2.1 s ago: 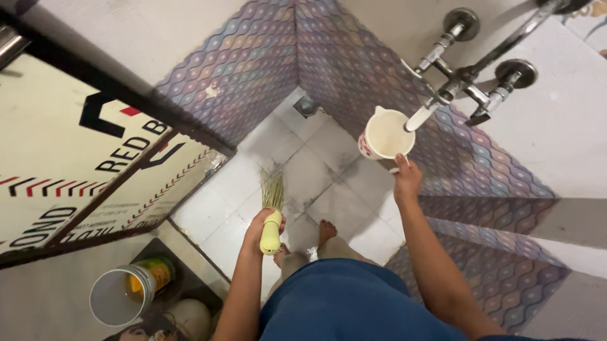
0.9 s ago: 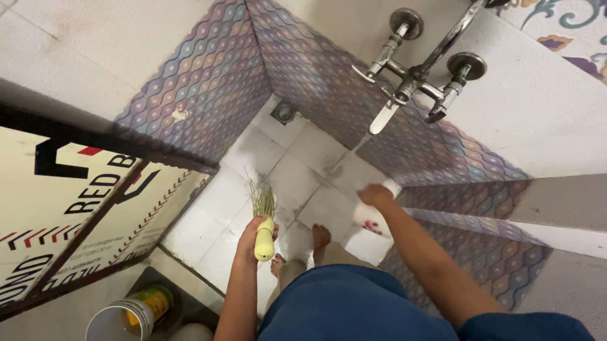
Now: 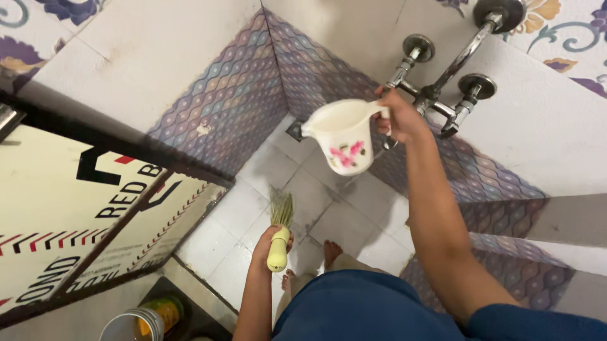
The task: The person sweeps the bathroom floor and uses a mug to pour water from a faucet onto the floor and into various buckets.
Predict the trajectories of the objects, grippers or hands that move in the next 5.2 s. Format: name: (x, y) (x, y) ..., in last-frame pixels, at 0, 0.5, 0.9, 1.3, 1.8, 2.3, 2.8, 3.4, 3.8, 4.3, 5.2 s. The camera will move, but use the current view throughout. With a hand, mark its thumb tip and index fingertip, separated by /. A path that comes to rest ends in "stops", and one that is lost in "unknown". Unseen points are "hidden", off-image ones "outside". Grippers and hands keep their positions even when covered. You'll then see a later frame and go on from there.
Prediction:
white plastic mug: (343, 135) (335, 146) (344, 193) (349, 306) outside outside outside outside outside hidden hidden
yellow-green hand broom: (280, 233) (278, 200) (293, 183) (315, 220) (314, 295) (291, 326) (289, 326) (278, 331) (294, 336) (304, 294) (345, 272)
left hand: (278, 226)/(283, 228) (282, 191)/(287, 198) (309, 177)/(308, 186) (325, 223)/(317, 228) (321, 302)/(310, 301) (296, 336)/(287, 331) (293, 338)/(285, 332) (276, 339)/(275, 334) (289, 303)/(300, 288) (295, 289)/(307, 283) (315, 286)/(328, 281)
right hand: (380, 100)/(377, 92) (377, 153)/(380, 126) (352, 227)/(355, 217) (328, 318)/(332, 322) outside outside outside outside/(251, 340) (256, 322)/outside (285, 279)/(287, 295) (312, 267)/(326, 275)

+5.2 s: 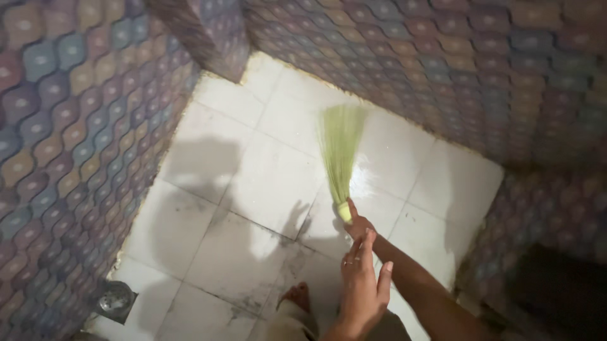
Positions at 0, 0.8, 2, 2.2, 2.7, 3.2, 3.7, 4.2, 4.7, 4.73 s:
yellow-green hand broom: (341, 166) (251, 132) (315, 190) (236, 253) (240, 137) (195, 223) (157, 316) outside outside outside
left hand: (389, 264)/(369, 231) (288, 270)/(261, 247) (258, 312)/(227, 291) (251, 312)/(222, 291) (238, 314)/(209, 291) (235, 313)/(209, 297) outside outside outside outside
right hand: (346, 222)/(353, 195) (297, 178)/(290, 149) (319, 274)/(324, 245) (286, 263)/(287, 234) (261, 192)/(255, 161) (239, 259)/(219, 237) (227, 322)/(178, 293) outside/(88, 322) outside outside

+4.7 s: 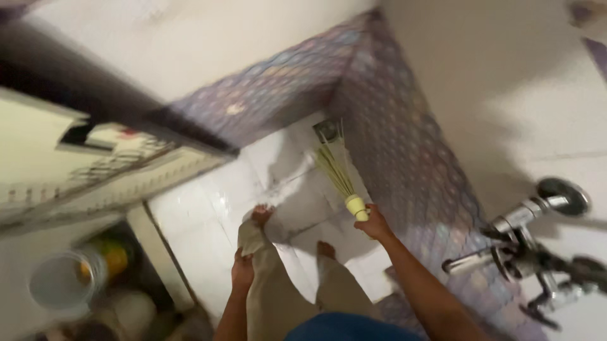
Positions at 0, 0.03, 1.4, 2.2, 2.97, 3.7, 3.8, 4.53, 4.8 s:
yellow-green hand broom: (341, 185) (342, 184) (303, 214) (252, 269) (246, 267) (206, 203) (195, 215) (260, 172) (292, 160)
left hand: (249, 249)/(242, 238) (250, 259)/(243, 248) (261, 285)/(243, 283) (260, 272)/(240, 269) (255, 263)/(238, 259) (246, 274)/(226, 274) (247, 272)/(228, 271) (258, 260)/(241, 255) (268, 256)/(252, 249)
right hand: (353, 223)/(366, 201) (354, 223)/(365, 201) (330, 231)/(324, 219) (284, 251)/(272, 248) (289, 256)/(278, 258) (236, 223)/(230, 213) (227, 230)/(220, 220) (283, 196)/(284, 185) (306, 191)/(310, 180)

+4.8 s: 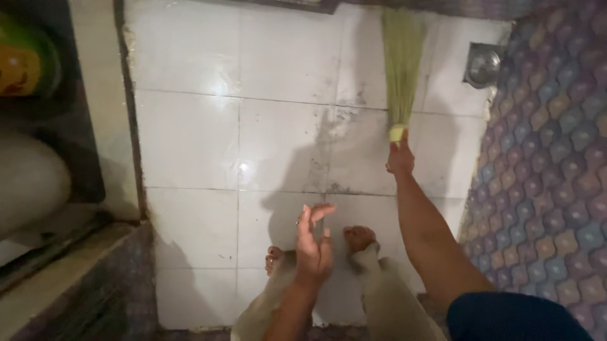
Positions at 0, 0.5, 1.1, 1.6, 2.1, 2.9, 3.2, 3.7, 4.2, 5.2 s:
yellow-green hand broom: (402, 81) (309, 103) (441, 101) (392, 183) (478, 157) (416, 183) (421, 124) (478, 131) (559, 251) outside
left hand: (324, 231)/(306, 204) (393, 226)/(395, 199) (385, 221)/(386, 190) (407, 219)/(415, 192) (414, 240)/(427, 217) (407, 239)/(423, 215) (405, 232)/(422, 207) (404, 297)/(420, 273) outside outside/(360, 325)
right hand: (391, 142)/(406, 128) (360, 159)/(358, 141) (425, 148)/(442, 136) (424, 232)/(428, 215) (448, 220)/(464, 210) (386, 167)/(390, 174) (391, 116)/(394, 118) (492, 146)/(485, 142) (566, 315)/(577, 287) outside

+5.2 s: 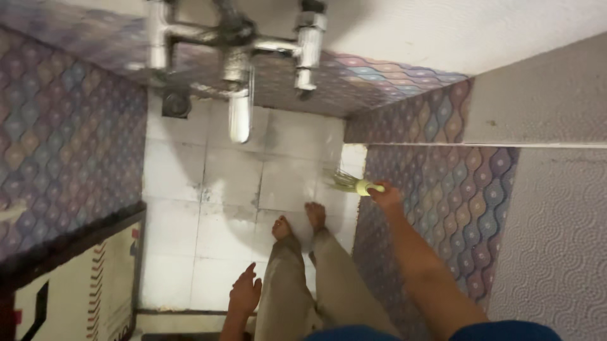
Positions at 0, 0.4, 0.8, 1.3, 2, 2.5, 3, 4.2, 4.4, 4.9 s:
yellow-green hand broom: (356, 185) (380, 165) (387, 153) stops
left hand: (259, 280)/(253, 264) (282, 272)/(277, 257) (288, 270)/(285, 255) (280, 278)/(262, 259) outside outside outside outside outside outside
right hand: (367, 187)/(373, 181) (391, 163)/(399, 165) (397, 164)/(416, 158) (325, 212)/(327, 185) (185, 338)/outside outside outside outside outside outside

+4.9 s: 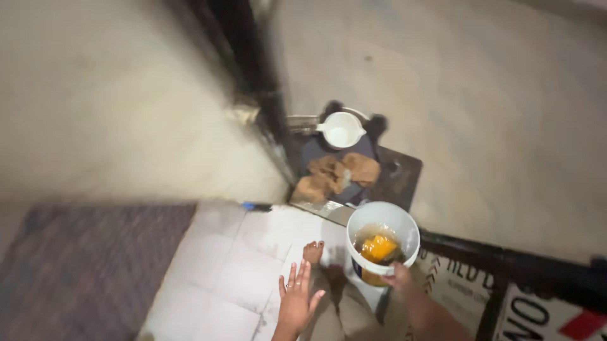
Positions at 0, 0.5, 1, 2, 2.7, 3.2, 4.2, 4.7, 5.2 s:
white plastic mug: (341, 130) (341, 130) (341, 130) (341, 130) (341, 130) (341, 130) (347, 143) (357, 201) (252, 267)
small bucket with yellow-green label: (382, 241) (287, 274) (196, 308) outside stops
dark plastic stool: (340, 156) (340, 156) (340, 156) (340, 156) (340, 156) (340, 156) (350, 174) (360, 236) (263, 298)
brown cloth: (337, 176) (337, 176) (337, 176) (337, 176) (337, 176) (337, 176) (338, 187) (347, 248) (273, 311)
left hand: (320, 290)/(303, 263) outside outside outside outside (311, 300)/(293, 274) (320, 289)/(300, 270) (304, 316)/(285, 294) outside/(234, 330)
right hand: (390, 259)/(385, 261) (316, 275)/(322, 278) (220, 290)/(227, 290) (179, 330)/(174, 322) (274, 294)/(279, 276) (370, 242)/(383, 222) (393, 190)/(394, 188) (407, 254)/(405, 251) (321, 289)/(320, 283)

